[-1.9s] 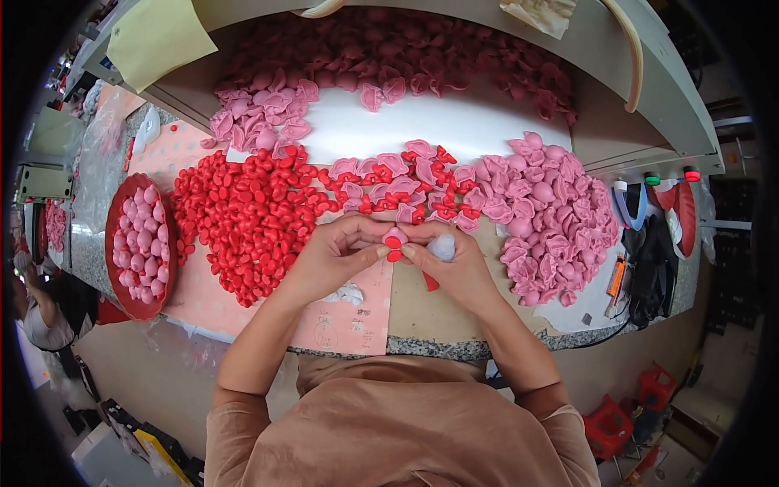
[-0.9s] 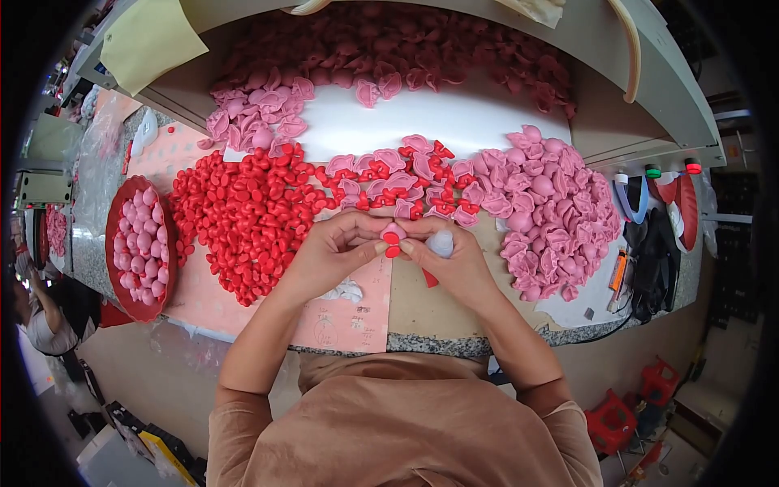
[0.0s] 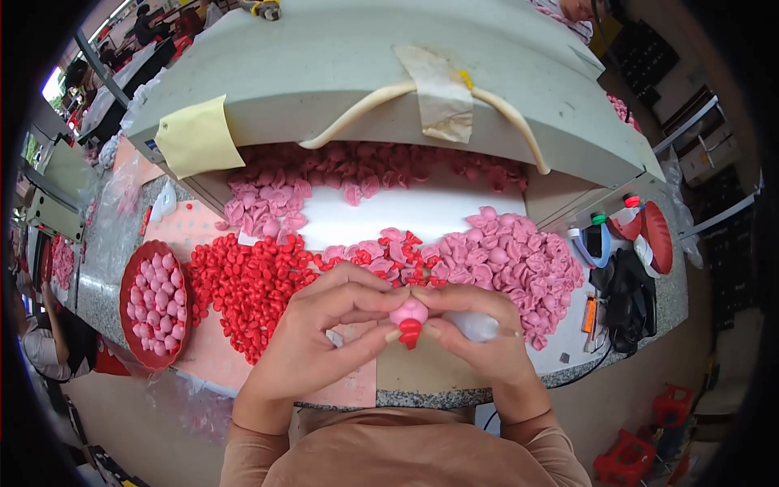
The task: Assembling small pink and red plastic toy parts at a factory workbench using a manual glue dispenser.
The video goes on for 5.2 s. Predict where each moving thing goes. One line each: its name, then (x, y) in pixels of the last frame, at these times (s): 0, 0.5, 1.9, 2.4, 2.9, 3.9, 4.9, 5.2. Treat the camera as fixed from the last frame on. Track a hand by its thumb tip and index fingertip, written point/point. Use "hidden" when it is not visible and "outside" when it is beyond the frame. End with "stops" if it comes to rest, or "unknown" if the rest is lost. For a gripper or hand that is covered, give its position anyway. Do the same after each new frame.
pink plastic toy with red feet: (409, 318) (433, 390) (424, 407) (386, 301) (386, 298) stops
small translucent glue bottle: (475, 325) (522, 387) (521, 404) (435, 300) (426, 297) (424, 297) (427, 293) (427, 292)
left hand: (388, 333)/(400, 300) (404, 401)/(416, 371) (396, 400)/(351, 363) (374, 310)/(380, 290) (376, 306)/(381, 289) (375, 305)/(379, 289) (372, 302)/(378, 287) (372, 300)/(378, 283)
right hand: (425, 330)/(417, 297) (434, 383)/(440, 355) (431, 416)/(433, 379) (401, 308)/(397, 290) (398, 302)/(392, 290) (395, 303)/(390, 291) (397, 300)/(388, 293) (398, 297)/(390, 289)

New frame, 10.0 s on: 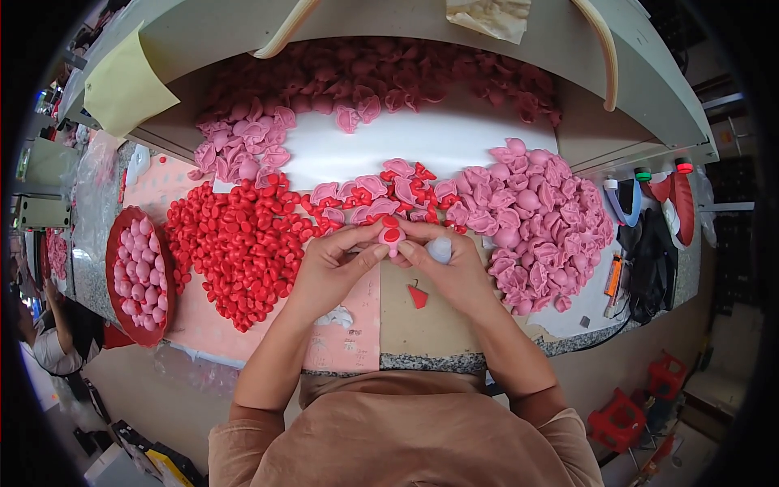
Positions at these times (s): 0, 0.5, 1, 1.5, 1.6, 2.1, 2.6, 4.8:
pink plastic toy with red feet: (392, 236) (377, 233) (408, 224) (409, 223) (410, 223) (409, 223) (422, 227) (406, 253)
small translucent glue bottle: (439, 250) (428, 245) (460, 235) (462, 235) (461, 236) (461, 233) (472, 237) (437, 268)
left hand: (380, 252)/(384, 224) (374, 248)/(377, 223) (394, 242)/(404, 219) (397, 243)/(407, 224) (397, 241)/(407, 225) (395, 241)/(403, 226) (405, 245)/(409, 223) (399, 288)/(393, 226)
right hand: (405, 247)/(398, 224) (398, 244)/(393, 222) (422, 230)/(417, 213) (425, 228)/(419, 212) (425, 228)/(418, 211) (426, 227)/(421, 210) (434, 231)/(431, 214) (399, 271)/(401, 229)

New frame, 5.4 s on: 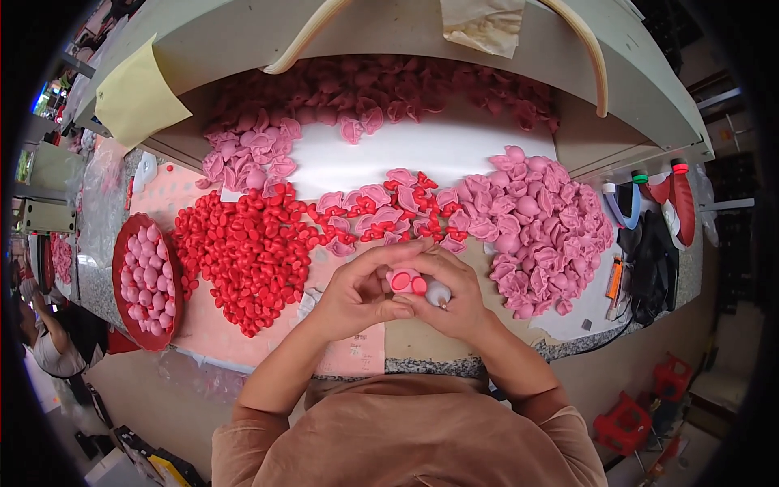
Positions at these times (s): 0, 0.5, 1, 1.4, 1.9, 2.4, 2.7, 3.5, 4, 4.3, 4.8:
pink plastic toy with red feet: (405, 281) (404, 254) (389, 239) (397, 243) (384, 242) (386, 237) (386, 234) (421, 268) (394, 240) stops
small translucent glue bottle: (437, 292) (437, 275) (457, 263) (439, 269) (461, 260) (494, 227) (493, 232) (509, 229) (496, 242) (488, 240) (477, 241)
left hand: (410, 318)/(419, 248) (387, 261)/(406, 233) (369, 239)/(398, 225) (386, 253)/(396, 217) (384, 255)/(384, 221) (377, 247)/(385, 211) (376, 241)/(384, 211) (420, 288)/(429, 259) (392, 257)/(392, 219) (385, 248)/(392, 216) (387, 247)/(400, 221)
right hand: (401, 298)/(399, 266) (401, 277)/(410, 228) (420, 259)/(419, 228) (408, 263)/(413, 228) (426, 265)/(433, 219) (486, 241)/(487, 222) (501, 237)/(494, 221) (537, 223)/(501, 221) (515, 239)/(494, 228) (492, 236)/(489, 229) (467, 237)/(475, 231)

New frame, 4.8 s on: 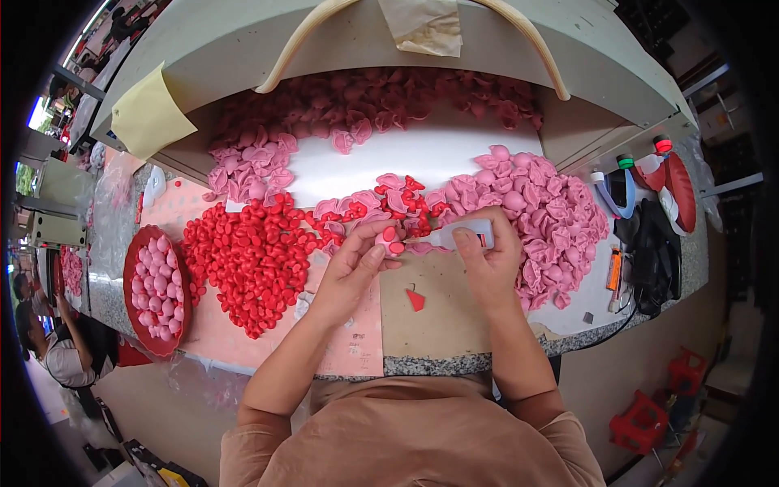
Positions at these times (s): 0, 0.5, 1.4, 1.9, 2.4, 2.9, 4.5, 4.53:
pink plastic toy with red feet: (389, 241) (391, 242) (392, 243) (392, 244) (392, 244) (394, 246) (400, 256) (399, 256)
small translucent glue bottle: (463, 235) (460, 236) (460, 242) (460, 245) (460, 245) (492, 211) (439, 248) (440, 248)
right hand: (452, 231)/(461, 226) (450, 231)/(460, 227) (443, 240)/(458, 232) (442, 243)/(459, 235) (441, 245)/(458, 235) (488, 212)/(491, 210) (409, 260)/(400, 244) (409, 260)/(400, 245)

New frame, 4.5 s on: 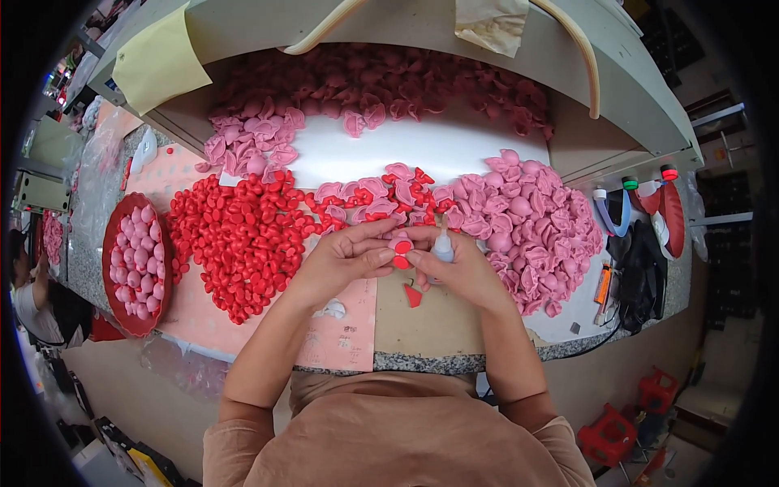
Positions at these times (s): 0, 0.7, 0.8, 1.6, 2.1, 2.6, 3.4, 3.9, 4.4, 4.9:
pink plastic toy with red feet: (400, 250) (397, 257) (398, 257) (397, 255) (398, 257) (397, 261) (395, 261) (395, 262) (390, 280) (386, 280)
small translucent glue bottle: (443, 246) (437, 252) (437, 253) (438, 251) (441, 250) (440, 256) (439, 255) (440, 253) (435, 266) (428, 268)
left hand: (387, 254)/(395, 223) (382, 263)/(394, 240) (383, 262)/(394, 240) (384, 261)/(394, 239) (384, 264)/(396, 238) (383, 266)/(394, 243) (383, 265)/(392, 246) (384, 278)/(394, 248) (377, 292)/(389, 265) (377, 291)/(387, 267)
right hand: (411, 255)/(402, 238) (406, 262)/(397, 248) (407, 262)/(398, 249) (409, 262)/(401, 246) (411, 262)/(406, 246) (410, 266)/(403, 249) (407, 266)/(402, 253) (409, 266)/(400, 255) (403, 280)/(394, 270) (400, 281)/(394, 273)

